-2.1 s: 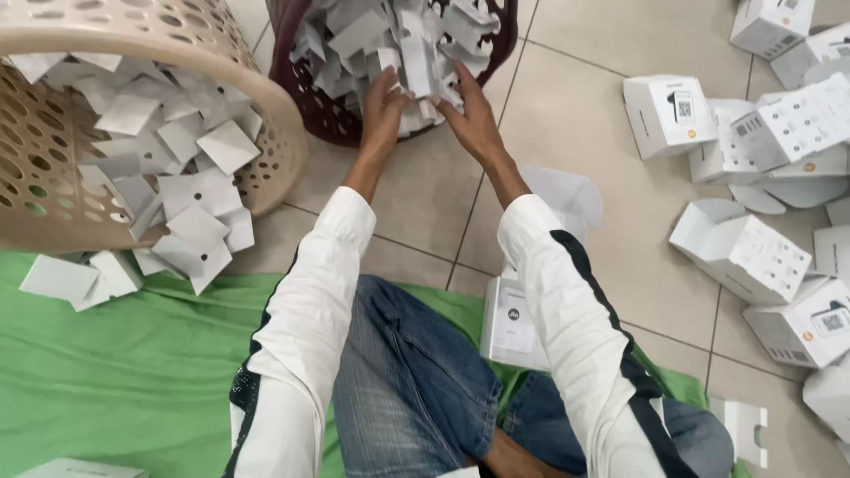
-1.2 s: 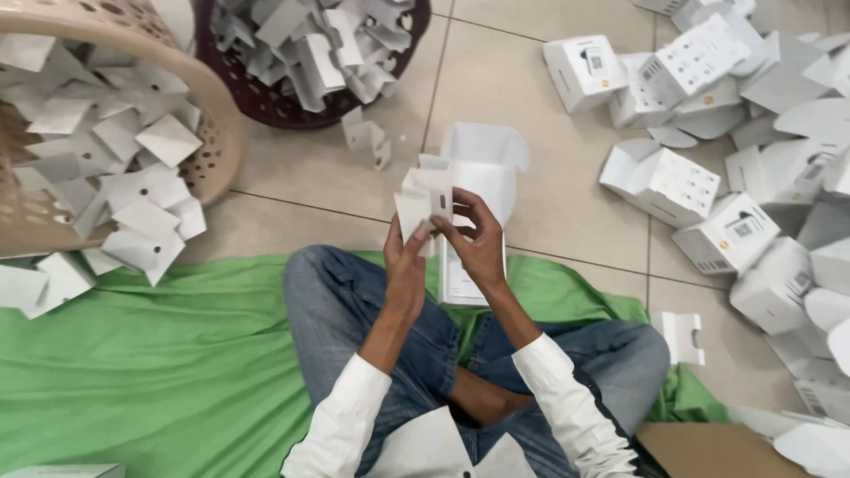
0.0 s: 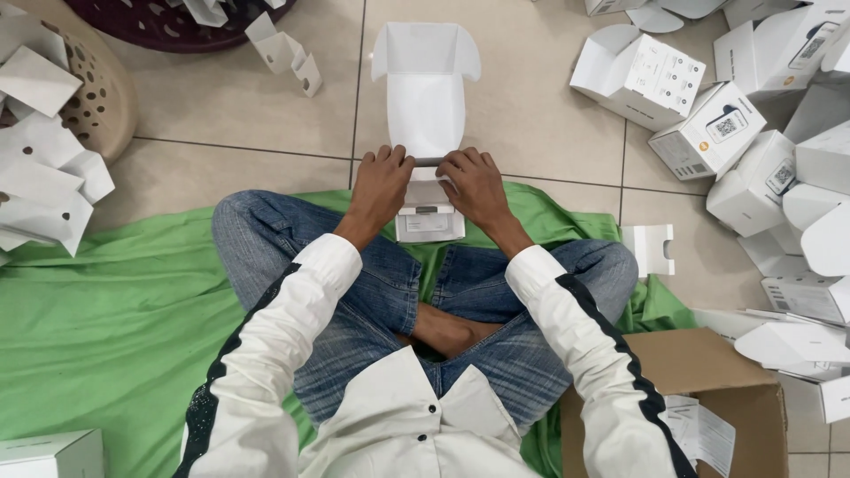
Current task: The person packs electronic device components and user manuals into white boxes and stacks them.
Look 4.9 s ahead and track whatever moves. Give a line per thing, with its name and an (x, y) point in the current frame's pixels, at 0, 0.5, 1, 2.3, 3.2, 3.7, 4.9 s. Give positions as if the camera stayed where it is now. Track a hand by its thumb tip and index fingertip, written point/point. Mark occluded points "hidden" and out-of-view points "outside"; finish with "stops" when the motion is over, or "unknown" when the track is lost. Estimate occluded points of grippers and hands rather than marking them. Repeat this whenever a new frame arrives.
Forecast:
folded white cardboard insert: (426, 190) (377, 202) (105, 341) (105, 341) (105, 341) hidden hidden
white cardboard cover insert with hole: (46, 210) (46, 210) (46, 210) (2, 190) (430, 163) (419, 206) (407, 217)
left hand: (397, 178)/(404, 168) (387, 169)/(386, 154) (48, 194)/(9, 175) (111, 188)/(83, 179) (375, 171)/(365, 117) (382, 218)/(378, 166) (387, 237)/(383, 197)
right hand: (445, 184)/(441, 176) (432, 166)/(428, 159) (155, 148)/(128, 132) (99, 223)/(31, 198) (470, 208)/(493, 124) (454, 224)/(455, 158) (429, 234)/(430, 206)

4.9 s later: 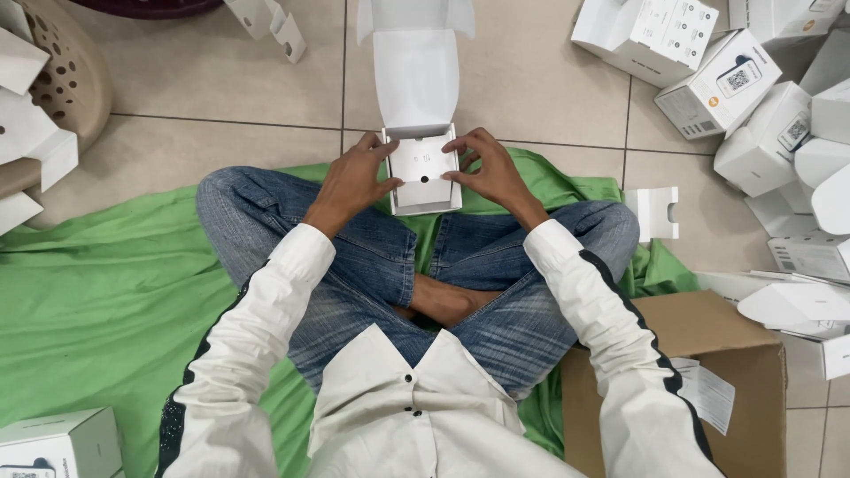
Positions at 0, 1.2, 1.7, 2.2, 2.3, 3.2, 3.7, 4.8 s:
white Jio product box: (424, 175) (424, 175) (433, 154) (436, 162) (433, 164) (418, 140) (423, 148) (425, 117)
left hand: (399, 186)/(395, 142) (420, 130)/(356, 63) (406, 151)/(399, 83) (396, 184)/(410, 121) (369, 169)/(389, 122) (405, 169)/(373, 129) (400, 188)/(389, 160) (404, 174)/(389, 103)
right hand: (444, 182)/(445, 151) (437, 148)/(484, 72) (461, 144)/(476, 85) (455, 176)/(457, 118) (476, 166)/(467, 126) (439, 166)/(454, 134) (446, 194)/(456, 162) (435, 166)/(469, 97)

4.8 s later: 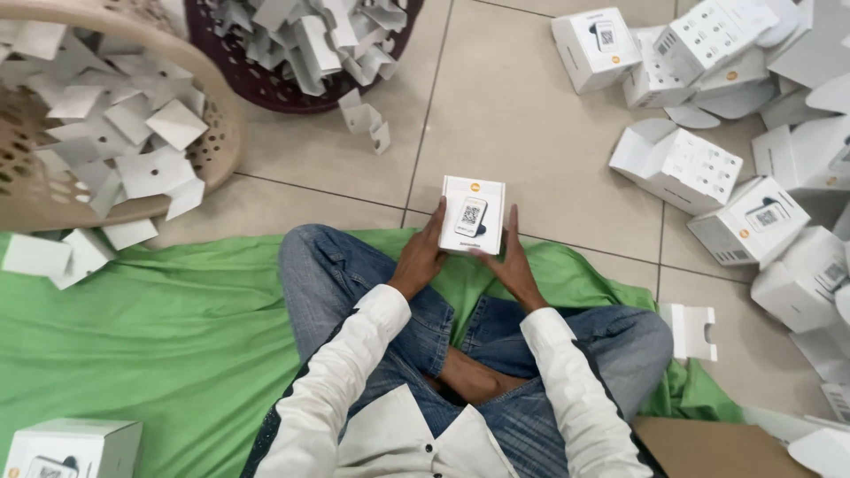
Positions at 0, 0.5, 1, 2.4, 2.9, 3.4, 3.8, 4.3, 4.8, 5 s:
white Jio product box: (473, 215) (333, 252) (63, 410) outside hidden hidden hidden hidden hidden hidden
white Jio product box: (817, 449) (817, 449) (817, 449) (817, 449) (817, 449) outside outside (506, 276) (479, 268) (475, 266)
left hand: (442, 256)/(442, 198) (355, 293)/(314, 253) (150, 440)/(141, 428) (240, 322)/(249, 278) (640, 428)/(667, 389) outside outside/(849, 451) (473, 332)/(494, 274) (460, 229)/(451, 231) (483, 162)/(463, 121)
right hand: (472, 255)/(509, 203) (393, 260)/(400, 206) (130, 396)/(125, 341) (256, 326)/(259, 284) (700, 396)/(713, 365) outside outside (521, 304)/(539, 280) (500, 299)/(503, 282) (497, 299)/(504, 281)

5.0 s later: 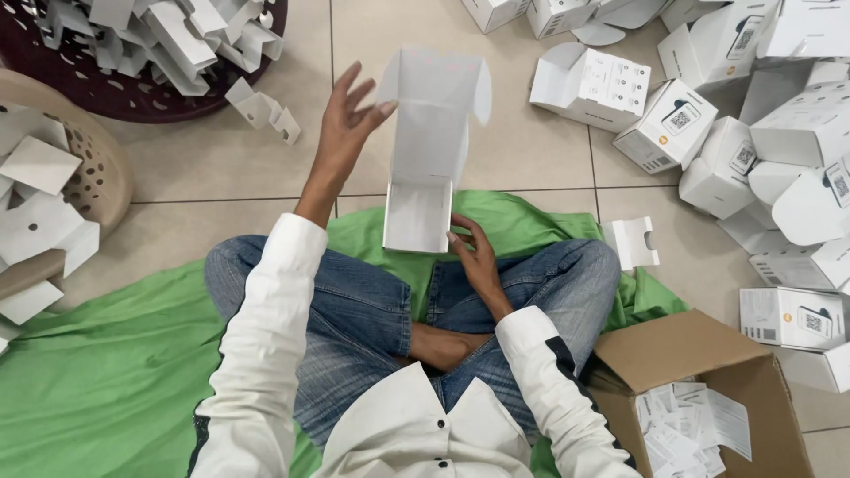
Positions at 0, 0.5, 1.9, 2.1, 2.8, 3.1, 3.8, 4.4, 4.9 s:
white Jio product box: (418, 212) (399, 211) (401, 203) stops
white leaflet with Jio logo: hidden hidden hidden hidden (648, 450) (621, 451) (642, 441) (680, 433) (699, 432)
white leaflet with QR code: hidden hidden hidden hidden hidden hidden (698, 458) (673, 454) (700, 475)
left hand: (389, 106)/(356, 64) (375, 236)/(366, 212) (373, 229)/(357, 197) (467, 245)/(475, 222) (661, 428)/(674, 428) (604, 426)/(633, 430) (643, 415)/(646, 419) (666, 410)/(677, 410) (681, 432)/(685, 426)
right hand: (450, 236)/(453, 216) (435, 228)/(433, 206) (518, 222)/(508, 212) (561, 262)/(548, 250) (694, 462)/(707, 452) (667, 463)/(683, 446) (722, 476)/(732, 468) outside outside

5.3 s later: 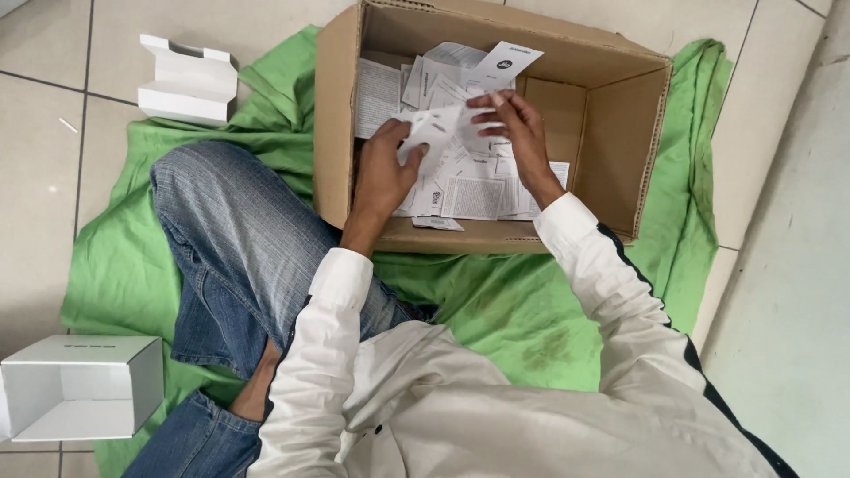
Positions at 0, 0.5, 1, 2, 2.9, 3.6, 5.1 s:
white leaflet with Jio logo: (428, 137) (457, 219) (458, 220) (407, 135) (418, 136) (399, 125) hidden
white leaflet with QR code: (471, 130) (461, 221) (462, 222) (409, 138) (418, 135) (401, 124) hidden
small folded paper slip: hidden hidden hidden (418, 140) (414, 138) (402, 125) hidden
left hand: (422, 148)/(415, 131) (437, 225)/(450, 215) (436, 224)/(452, 217) (396, 113)/(398, 109) (405, 126)/(413, 117) (395, 130)/(400, 110) outside
right hand: (497, 99)/(482, 105) (410, 151)/(396, 124) (489, 156)/(483, 110) (429, 136)/(427, 126) (412, 141)/(423, 95) (410, 113)/(410, 70) outside

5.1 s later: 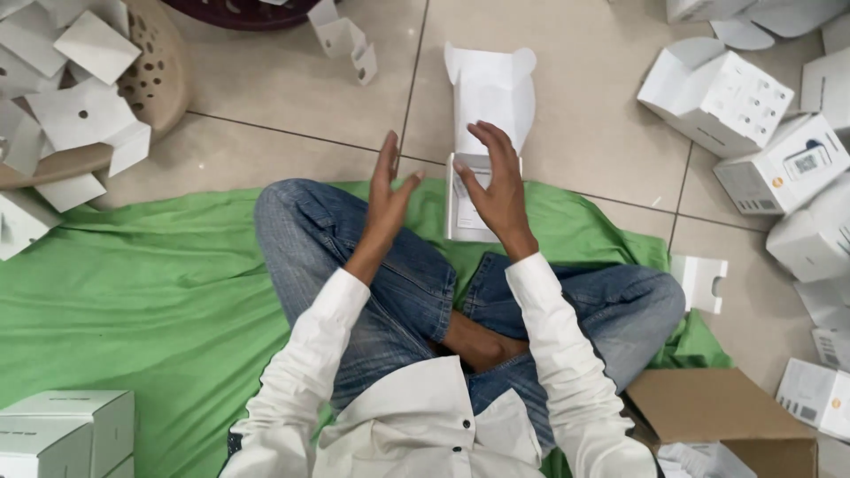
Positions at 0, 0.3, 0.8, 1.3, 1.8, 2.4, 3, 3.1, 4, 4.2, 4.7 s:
folded white cardboard insert: (343, 40) (343, 40) (363, 75) (484, 186) (483, 187) (462, 186) (462, 186) (462, 186) (462, 186) (462, 186) hidden
white cardboard cover insert with hole: (84, 117) (84, 117) (84, 117) (84, 117) (84, 117) (84, 117) (84, 117) (69, 69) (203, 119) (326, 145) (488, 163)
left hand: (420, 173)/(391, 131) (357, 101)/(319, 68) (361, 88)/(333, 59) (465, 174)/(463, 155) (455, 171)/(459, 168) (313, 123)/(304, 97) (154, 125)/(135, 101) (156, 123)/(158, 114) (145, 123)/(123, 85) (308, 165)/(265, 88) (443, 188)/(448, 110)
right hand: (460, 165)/(476, 125) (361, 74)/(376, 9) (383, 74)/(387, 67) (505, 185)/(505, 158) (500, 179)/(499, 170) (416, 122)/(415, 102) (183, 143)/(138, 80) (205, 151)/(147, 83) (288, 151)/(276, 62) (386, 179)/(388, 89) (521, 187)/(540, 112)

